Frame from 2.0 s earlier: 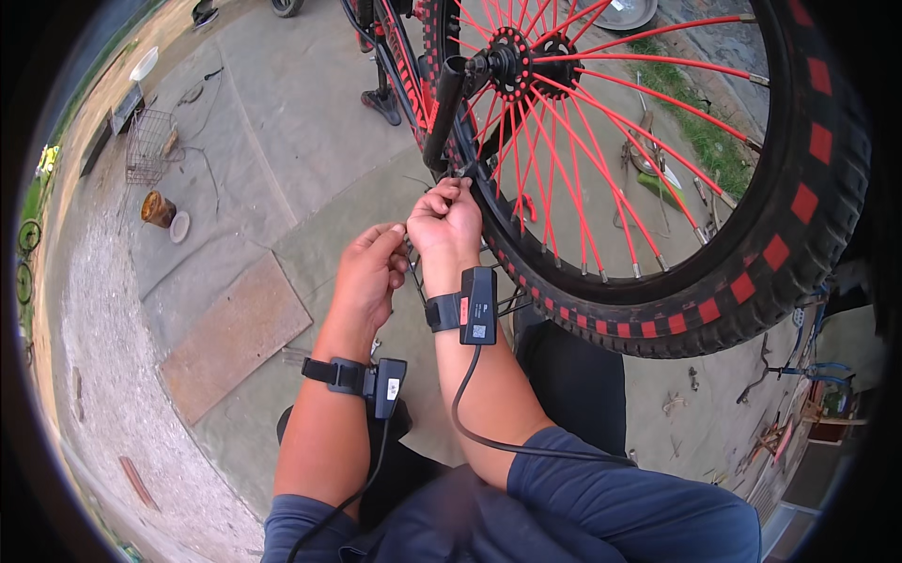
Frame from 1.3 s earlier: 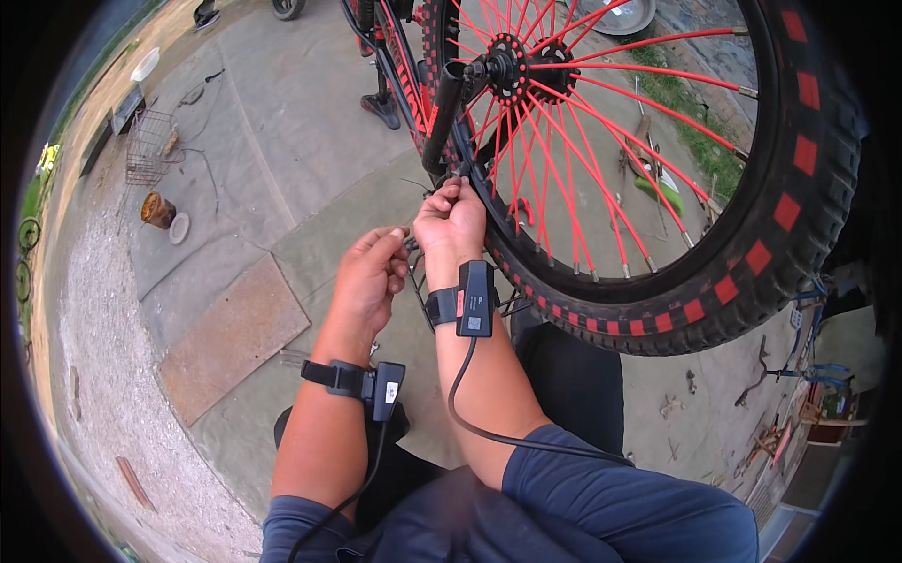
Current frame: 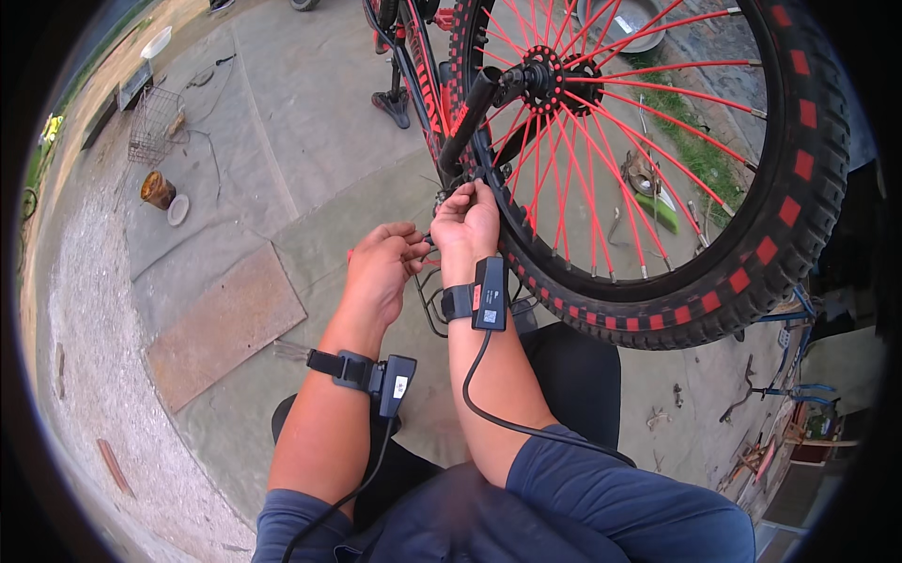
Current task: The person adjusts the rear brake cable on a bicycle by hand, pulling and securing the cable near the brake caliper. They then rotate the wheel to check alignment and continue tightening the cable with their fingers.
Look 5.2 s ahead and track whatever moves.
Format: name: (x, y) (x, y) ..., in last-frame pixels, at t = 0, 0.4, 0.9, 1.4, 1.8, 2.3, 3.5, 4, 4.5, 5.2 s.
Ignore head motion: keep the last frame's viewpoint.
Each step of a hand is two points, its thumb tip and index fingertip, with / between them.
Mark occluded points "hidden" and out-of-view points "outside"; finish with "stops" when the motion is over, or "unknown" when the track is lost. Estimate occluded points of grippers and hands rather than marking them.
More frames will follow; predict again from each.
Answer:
left hand: (405, 241)/(414, 227) (406, 242)/(413, 227) (454, 174)/(448, 177) (480, 176)/(465, 177) (472, 170)/(465, 174) (433, 175)/(434, 165) (451, 176)/(454, 169) (454, 173)/(456, 170) (455, 174)/(458, 180) (454, 173)/(456, 170)

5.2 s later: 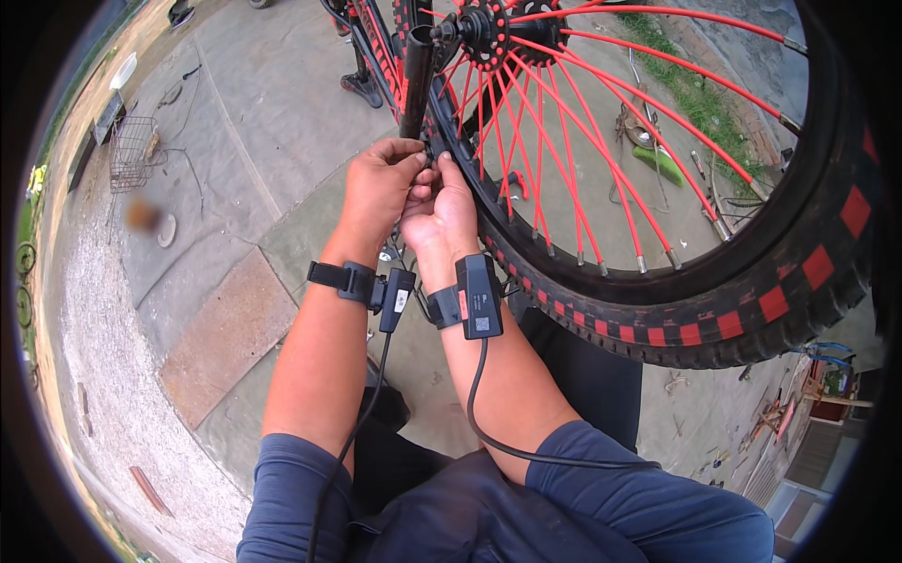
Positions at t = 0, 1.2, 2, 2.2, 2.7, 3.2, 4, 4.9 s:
left hand: (420, 150)/(424, 147) (422, 150)/(426, 160) (423, 151)/(422, 165) (426, 149)/(427, 162) stops
right hand: (445, 152)/(438, 163) (448, 153)/(440, 162) (433, 185)/(420, 193) (423, 233)/(415, 241) (433, 280)/(426, 283) (426, 271)/(418, 268) (512, 309)/(510, 300) (668, 311)/(671, 290)

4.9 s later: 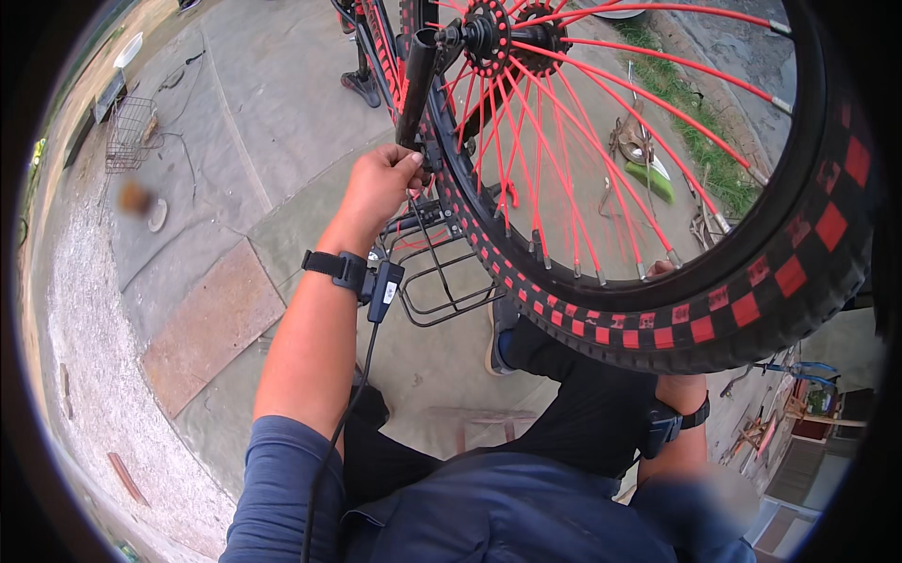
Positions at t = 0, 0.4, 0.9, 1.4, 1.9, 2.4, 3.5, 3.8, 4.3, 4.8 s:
right hand: (649, 321)/(653, 300) (593, 318)/(592, 300) (530, 338)/(558, 275) (532, 344)/(562, 276) (522, 330)/(554, 272) (517, 326)/(545, 269) (510, 317)/(536, 263) stops

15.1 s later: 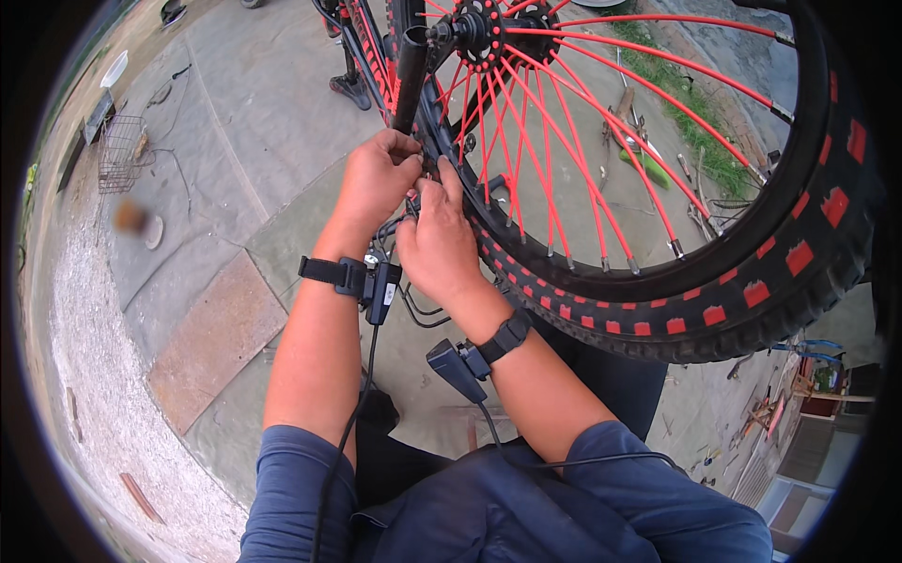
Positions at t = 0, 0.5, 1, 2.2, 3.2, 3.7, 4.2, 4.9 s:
right hand: (412, 219)/(424, 182) (405, 227)/(419, 192) (412, 213)/(418, 182) (413, 222)/(421, 174) (405, 216)/(434, 164) stops

